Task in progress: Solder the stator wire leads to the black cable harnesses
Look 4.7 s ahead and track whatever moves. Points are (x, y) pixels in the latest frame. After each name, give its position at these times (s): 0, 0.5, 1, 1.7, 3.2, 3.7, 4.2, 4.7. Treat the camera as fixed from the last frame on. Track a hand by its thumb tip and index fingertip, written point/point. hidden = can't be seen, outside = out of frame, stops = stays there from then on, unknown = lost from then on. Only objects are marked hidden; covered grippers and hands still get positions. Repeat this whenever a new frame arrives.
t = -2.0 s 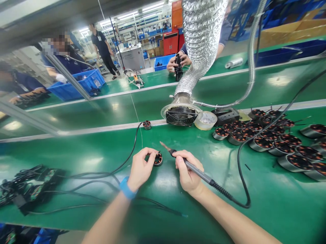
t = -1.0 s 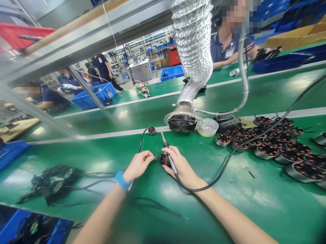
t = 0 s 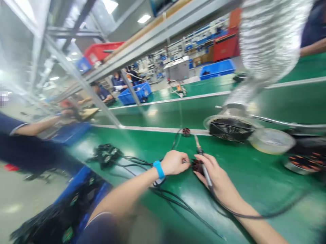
black cable harness: (138, 166) (129, 166) (163, 182) (165, 180) (167, 183) (170, 183) (165, 179) (165, 181)
left hand: (187, 163)/(187, 165) (186, 164)/(185, 159) (192, 164)/(185, 162) (192, 165)/(185, 161) (196, 161)/(189, 164) (198, 161)/(195, 165) (195, 160)/(190, 164) (195, 160)/(188, 163)
right hand: (197, 169)/(192, 156) (196, 170)/(192, 157) (199, 171)/(196, 156) (199, 171)/(197, 156) (198, 171)/(201, 156) (202, 168)/(198, 155) (200, 171)/(192, 158) (198, 168)/(197, 154)

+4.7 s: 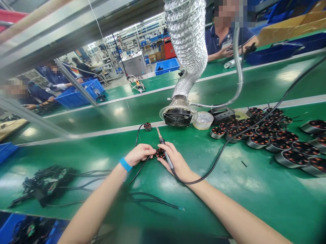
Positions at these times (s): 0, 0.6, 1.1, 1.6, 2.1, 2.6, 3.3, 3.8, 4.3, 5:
grey soldering iron: (167, 157) (164, 158) (154, 140) (151, 137) (183, 161) (232, 158) (217, 141) (206, 155) (201, 172) (188, 162)
round copper-wound stator: (160, 153) (160, 152) (152, 138) (149, 133) stops
round copper-wound stator: (217, 132) (217, 132) (217, 132) (217, 132) (217, 132) (217, 132) (215, 133) (197, 148) (178, 160) (177, 159)
black cable harness: (130, 183) (130, 184) (121, 167) (116, 149) (102, 153) stops
left hand: (157, 151)/(153, 155) (85, 172)/(89, 174) (78, 165)/(84, 167) (116, 131)/(120, 130) (145, 120)/(142, 126) (150, 124)/(143, 127) (139, 116)/(139, 120) (162, 174)/(168, 182) (172, 159)/(173, 164) (173, 160)/(167, 167)
right hand: (160, 157)/(157, 146) (156, 156)/(156, 145) (148, 140)/(145, 131) (145, 137)/(146, 126) (173, 159)/(170, 147) (217, 150)/(226, 138) (215, 136)/(216, 125) (196, 151)/(198, 139) (185, 167)/(192, 155) (175, 164)/(180, 149)

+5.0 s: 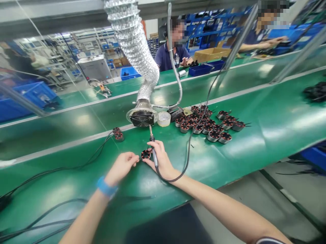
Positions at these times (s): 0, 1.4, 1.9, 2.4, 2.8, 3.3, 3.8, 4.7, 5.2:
grey soldering iron: (154, 155) (157, 158) (155, 155) (152, 157) (150, 158) (148, 154) (147, 154) (146, 158) (148, 154)
round copper-wound stator: (146, 155) (144, 157) (144, 154) (141, 156) (139, 157) (137, 160) (136, 158) stops
black cable harness: (66, 201) (66, 201) (66, 201) (72, 202) (44, 214) (65, 203) (70, 200) stops
left hand: (142, 156)/(138, 164) (150, 147)/(147, 154) (140, 176)/(140, 178) (128, 193)/(127, 193) (117, 164)/(120, 158) (134, 158)/(136, 158) (131, 155)/(133, 160) (136, 160)/(137, 166) (132, 157)/(133, 161)

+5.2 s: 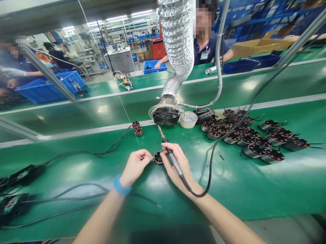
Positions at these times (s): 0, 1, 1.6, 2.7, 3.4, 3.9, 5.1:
grey soldering iron: (173, 158) (190, 161) (194, 158) (194, 164) (171, 157) (164, 157) (163, 161)
round copper-wound stator: (158, 158) (159, 157) (159, 157) (159, 157) (159, 157) (155, 157) (151, 159)
right hand: (164, 154)/(162, 146) (174, 154)/(169, 160) (182, 150)/(175, 156) (179, 155)/(172, 159) (163, 159)/(162, 142) (156, 161)/(155, 145) (156, 156)/(151, 148)

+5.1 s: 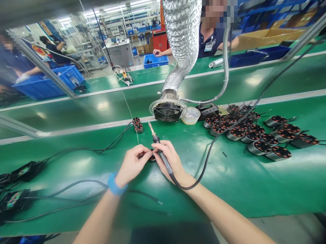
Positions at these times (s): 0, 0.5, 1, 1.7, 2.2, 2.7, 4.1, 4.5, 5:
grey soldering iron: (164, 159) (162, 161) (187, 157) (189, 163) (188, 164) (191, 163) (190, 164) (189, 166) (168, 163)
right hand: (158, 153)/(152, 146) (157, 156)/(150, 149) (171, 150)/(169, 146) (173, 156)/(169, 158) (172, 158)/(167, 160) (173, 156)/(169, 157) (175, 157)/(170, 158) (174, 157)/(169, 156) (161, 154)/(154, 148)

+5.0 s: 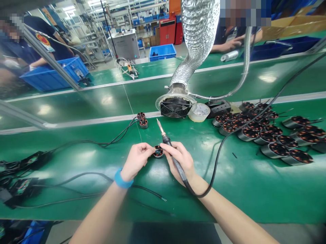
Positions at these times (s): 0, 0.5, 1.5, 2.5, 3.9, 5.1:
grey soldering iron: (175, 161) (170, 158) (171, 160) (170, 156) (200, 166) (167, 154)
right hand: (167, 152)/(160, 145) (163, 152)/(157, 142) (164, 156)/(158, 147) (157, 159)/(160, 142) (185, 154)/(178, 158) (157, 160)/(158, 140)

